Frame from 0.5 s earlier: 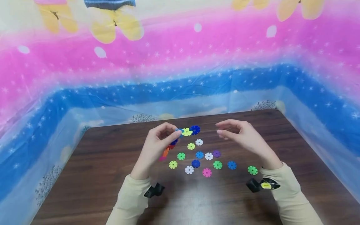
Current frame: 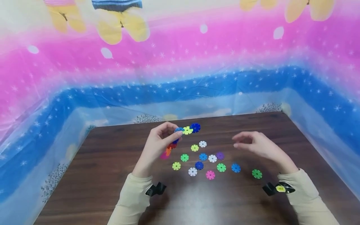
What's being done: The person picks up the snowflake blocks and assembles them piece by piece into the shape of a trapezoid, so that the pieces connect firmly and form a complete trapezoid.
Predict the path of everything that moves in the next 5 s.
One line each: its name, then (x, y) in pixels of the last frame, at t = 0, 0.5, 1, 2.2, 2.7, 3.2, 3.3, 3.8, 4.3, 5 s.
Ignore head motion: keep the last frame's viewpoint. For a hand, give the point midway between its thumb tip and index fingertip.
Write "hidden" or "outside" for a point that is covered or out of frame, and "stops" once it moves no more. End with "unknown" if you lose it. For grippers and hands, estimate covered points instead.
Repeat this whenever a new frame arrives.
multicolored snowflake block chain: (176, 137) (174, 136) (174, 136) (179, 139) (183, 140) (186, 138) (186, 138) (187, 141) (187, 141) (186, 155)
dark blue snowflake block: (195, 128) (193, 127) (193, 127) (199, 131) (202, 133) (204, 132) (203, 132) (205, 135) (204, 135) (197, 143)
green snowflake block: (257, 174) (256, 173) (256, 173) (209, 131) (210, 133) (209, 131) (209, 131) (211, 133) (212, 135) (204, 140)
left hand: (177, 131) (176, 129) (176, 130) (180, 132) (184, 134) (187, 135) (187, 134) (190, 138) (189, 137) (196, 143)
right hand: (228, 141) (248, 170) (248, 171) (205, 125) (203, 125) (204, 124) (204, 124) (204, 127) (202, 127) (197, 131)

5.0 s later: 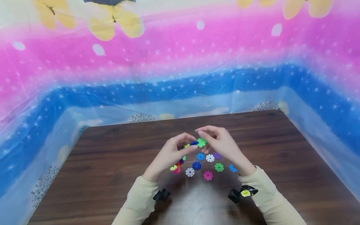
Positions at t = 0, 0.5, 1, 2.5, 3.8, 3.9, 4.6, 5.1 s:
multicolored snowflake block chain: (182, 156) (177, 154) (175, 153) (170, 155) (183, 157) (186, 159) (185, 166) (183, 170)
dark blue snowflake block: (194, 144) (187, 139) (185, 139) (185, 143) (192, 145) (192, 147) (186, 151) (181, 156)
green snowflake block: (201, 142) (193, 136) (189, 133) (191, 140) (194, 138) (194, 140) (187, 145) (181, 149)
white snowflake block: (199, 144) (199, 144) (200, 146) (197, 137) (197, 131) (196, 133) (188, 138) (181, 143)
left hand: (193, 143) (184, 138) (180, 138) (183, 140) (187, 137) (188, 137) (184, 139) (178, 143)
right hand: (194, 131) (201, 139) (197, 145) (193, 135) (192, 129) (191, 130) (204, 133) (212, 152)

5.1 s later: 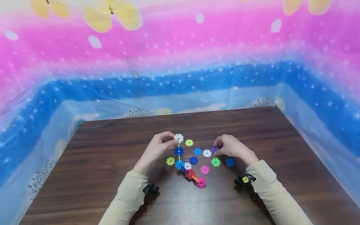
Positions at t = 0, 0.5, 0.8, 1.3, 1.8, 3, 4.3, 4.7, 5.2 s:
multicolored snowflake block chain: (180, 165) (180, 164) (181, 165) (182, 167) (179, 169) (183, 170) (178, 156) (182, 153) (194, 157)
dark blue snowflake block: (179, 151) (178, 151) (180, 152) (182, 153) (180, 155) (182, 155) (174, 144) (177, 141) (188, 147)
green snowflake block: (179, 144) (178, 144) (180, 146) (182, 147) (181, 148) (182, 148) (173, 138) (175, 136) (185, 145)
white snowflake block: (179, 138) (178, 137) (180, 139) (182, 140) (182, 142) (181, 142) (171, 132) (173, 131) (181, 139)
purple snowflake block: (214, 150) (204, 137) (191, 137) (188, 140) (188, 142) (188, 141) (178, 131) (180, 129) (189, 137)
green snowflake block: (215, 162) (215, 162) (215, 162) (215, 162) (215, 162) (215, 162) (214, 157) (208, 138) (201, 134)
left hand: (175, 139) (175, 138) (176, 138) (177, 140) (178, 141) (178, 141) (169, 131) (171, 131) (179, 139)
right hand: (209, 148) (199, 137) (189, 138) (186, 141) (185, 142) (188, 141) (209, 154) (202, 137) (196, 133)

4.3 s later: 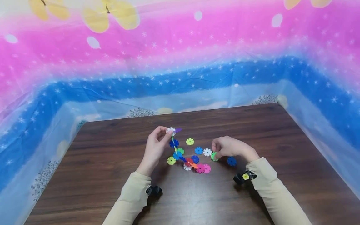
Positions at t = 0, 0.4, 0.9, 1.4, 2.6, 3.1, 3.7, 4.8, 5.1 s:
multicolored snowflake block chain: (178, 156) (183, 152) (194, 156) (191, 159) (188, 160) (186, 168) (180, 162) (178, 158) (181, 160)
dark blue snowflake block: (174, 144) (177, 141) (188, 147) (186, 147) (184, 150) (182, 156) (173, 151) (171, 148) (174, 150)
green snowflake block: (173, 137) (175, 136) (185, 144) (184, 144) (183, 146) (180, 153) (170, 146) (167, 144) (169, 146)
white snowflake block: (171, 131) (173, 130) (181, 139) (181, 137) (181, 139) (179, 142) (166, 138) (162, 137) (165, 138)
purple snowflake block: (178, 130) (179, 129) (188, 136) (189, 137) (187, 139) (185, 144) (171, 136) hidden hidden
green snowflake block: (214, 156) (208, 137) (200, 133) (195, 136) (192, 139) (190, 143) (176, 134) (172, 132) (176, 134)
left hand: (169, 131) (171, 131) (179, 138) (180, 137) (180, 137) (183, 143) (171, 134) (168, 132) (171, 134)
right hand: (210, 153) (203, 136) (196, 132) (191, 135) (189, 137) (187, 138) (206, 165) stops

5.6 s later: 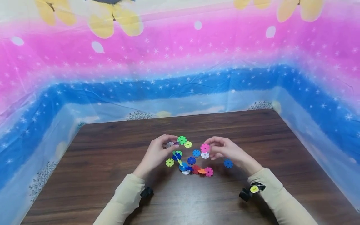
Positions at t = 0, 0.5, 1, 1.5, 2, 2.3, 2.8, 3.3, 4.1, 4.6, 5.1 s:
multicolored snowflake block chain: (183, 167) (185, 164) (186, 163) (186, 161) (187, 162) (184, 167) (182, 169) (179, 170) (181, 174) (180, 176) (174, 176)
dark blue snowflake block: (177, 156) (180, 154) (181, 154) (182, 153) (183, 155) (178, 157) (176, 160) (173, 159) (175, 163) (176, 164) (173, 164)
purple snowflake block: (175, 142) (180, 145) (182, 146) (182, 146) (181, 146) (177, 145) (173, 146) (171, 146) (175, 149) (177, 150) hidden
green snowflake block: (182, 140) (187, 142) (189, 144) (189, 144) (188, 145) (184, 143) (179, 143) (177, 143) (182, 147) stops
pink snowflake block: (205, 148) (197, 141) (197, 143) (197, 143) (195, 143) (191, 140) (186, 140) (183, 141) (189, 145) stops
light blue snowflake block: (228, 164) (228, 164) (228, 164) (228, 164) (228, 164) (228, 164) (228, 163) (227, 163) (199, 144) (197, 145) (195, 146)
left hand: (176, 141) (180, 143) (182, 145) (183, 144) (184, 145) (180, 143) (176, 143) (173, 144) (177, 147) (179, 148) (180, 145)
right hand: (202, 146) (194, 138) (193, 140) (194, 142) (192, 141) (200, 140) (221, 157) (220, 161) (194, 141) (192, 142) (191, 143)

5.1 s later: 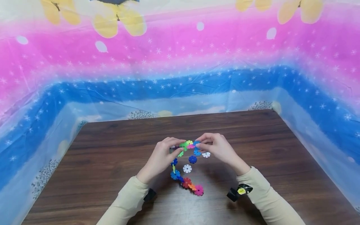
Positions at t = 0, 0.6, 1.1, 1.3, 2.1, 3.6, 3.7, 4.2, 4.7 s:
green snowflake block: (184, 146) (181, 148) (179, 147) (178, 146) (178, 146) (177, 146) stops
pink snowflake block: (191, 147) (189, 148) (185, 146) stops
light blue snowflake block: (197, 144) (195, 147) (191, 144) stops
white snowflake block: (206, 154) (206, 154) (205, 154) (206, 154) (202, 145) (196, 142) stops
right hand: (192, 142) (191, 140) (199, 150) (200, 153) (197, 140) (192, 137) stops

